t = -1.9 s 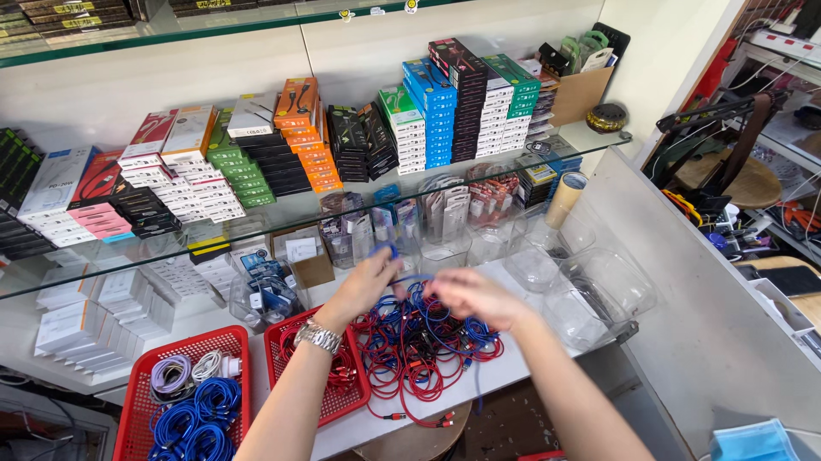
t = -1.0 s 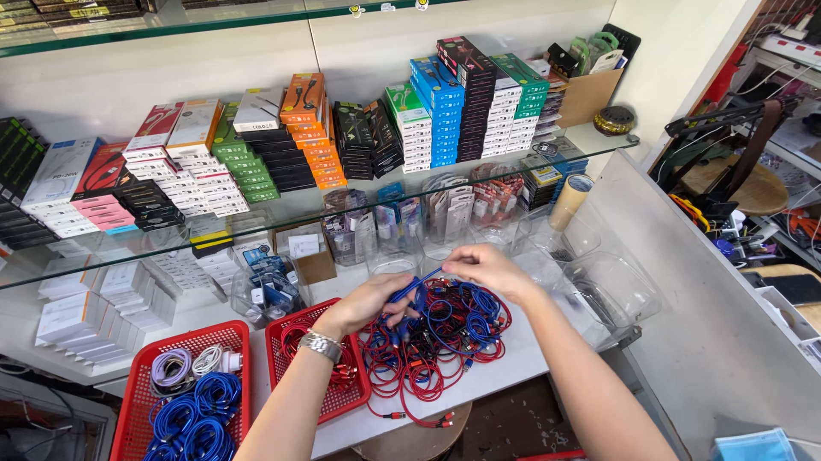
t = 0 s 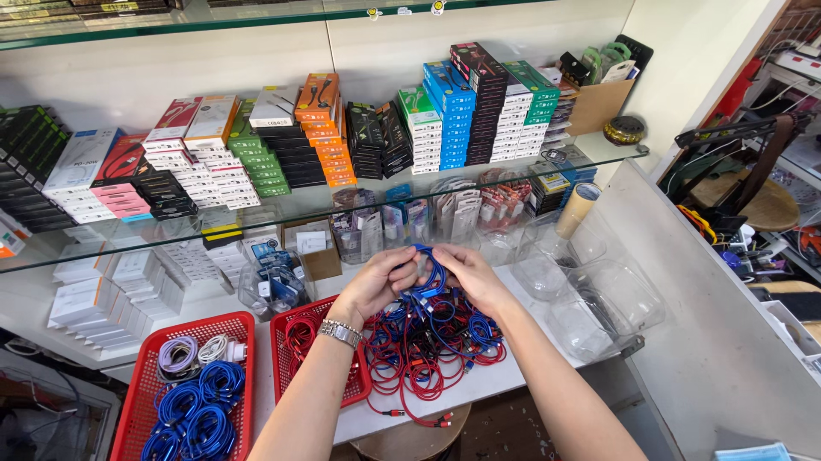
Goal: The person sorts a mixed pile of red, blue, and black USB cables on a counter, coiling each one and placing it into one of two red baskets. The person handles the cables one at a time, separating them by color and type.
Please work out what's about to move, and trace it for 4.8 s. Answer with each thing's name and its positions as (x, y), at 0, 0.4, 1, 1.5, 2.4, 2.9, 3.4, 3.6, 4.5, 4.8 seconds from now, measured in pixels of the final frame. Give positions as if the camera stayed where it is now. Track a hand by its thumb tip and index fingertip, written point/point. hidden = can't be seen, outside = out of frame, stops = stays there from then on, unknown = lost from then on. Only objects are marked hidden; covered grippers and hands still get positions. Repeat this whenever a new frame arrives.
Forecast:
blue USB cable: (427, 271) (409, 261) (408, 290) (329, 318) (198, 394) (193, 388) (181, 399) stops
black USB cable: hidden hidden hidden hidden hidden hidden hidden hidden (428, 262) (423, 246)
left hand: (413, 248)/(423, 260) (397, 257)/(405, 255) (395, 284)/(402, 282) (306, 317)/(305, 309) (163, 407)/(158, 409) (158, 376)/(154, 373) (318, 310)/(319, 308) (361, 304)/(362, 303) (418, 308)/(405, 286) (435, 305)/(436, 303)
right hand: (438, 251)/(426, 253) (450, 263)/(447, 260) (419, 283)/(409, 296) (331, 313)/(324, 305) (194, 378)/(195, 369) (197, 360)/(200, 353) (332, 310)/(333, 306) (392, 312)/(392, 308) (427, 252)/(429, 257) (436, 205)/(425, 207)

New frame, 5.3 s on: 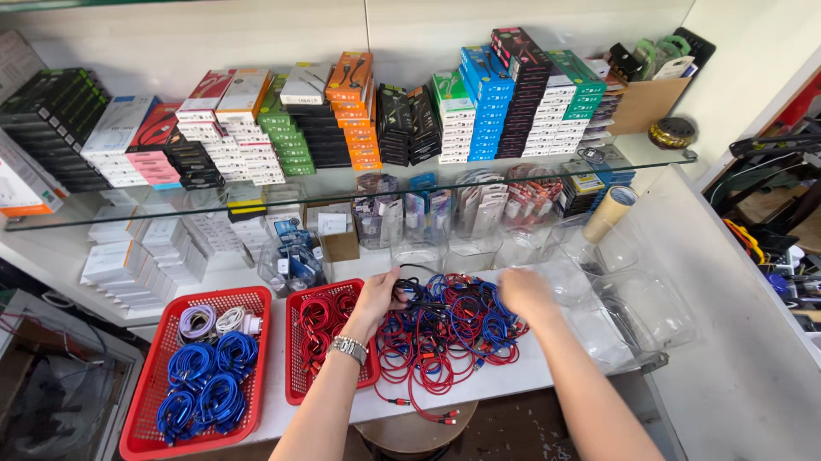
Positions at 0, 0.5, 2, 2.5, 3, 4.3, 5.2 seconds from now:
black USB cable: (409, 287) (407, 294) (449, 278) (398, 293) (482, 257) (388, 235) (422, 263)
left hand: (396, 268)/(404, 285) (403, 282)/(404, 293) (384, 302)/(398, 313) (367, 281)/(385, 289) (348, 303)/(365, 315) (315, 210)/(332, 219) (369, 289)/(367, 296)
right hand: (502, 286)/(505, 287) (417, 304)/(417, 310) (503, 237)/(505, 242) (414, 315)/(422, 307) (476, 278)/(487, 268) (504, 279)/(485, 284) (516, 231)/(501, 235)

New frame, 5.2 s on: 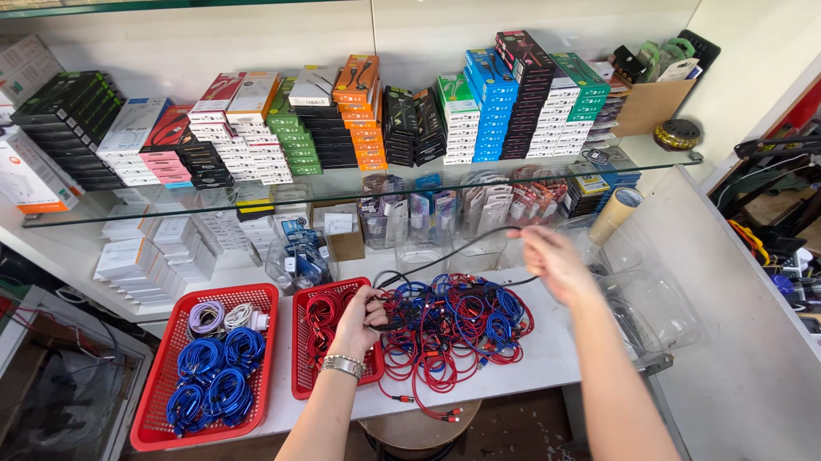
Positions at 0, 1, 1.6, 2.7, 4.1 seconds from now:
black USB cable: (430, 264) (396, 267) (414, 263) (393, 269) (418, 275)
left hand: (376, 289)/(374, 295) (364, 265)/(373, 279) (392, 271)/(401, 276) (382, 243)/(394, 250) (398, 251)/(402, 273)
right hand: (524, 234)/(509, 238) (524, 299)/(520, 274) (442, 268)/(437, 275) (400, 333)/(394, 351) (447, 273)/(438, 272)

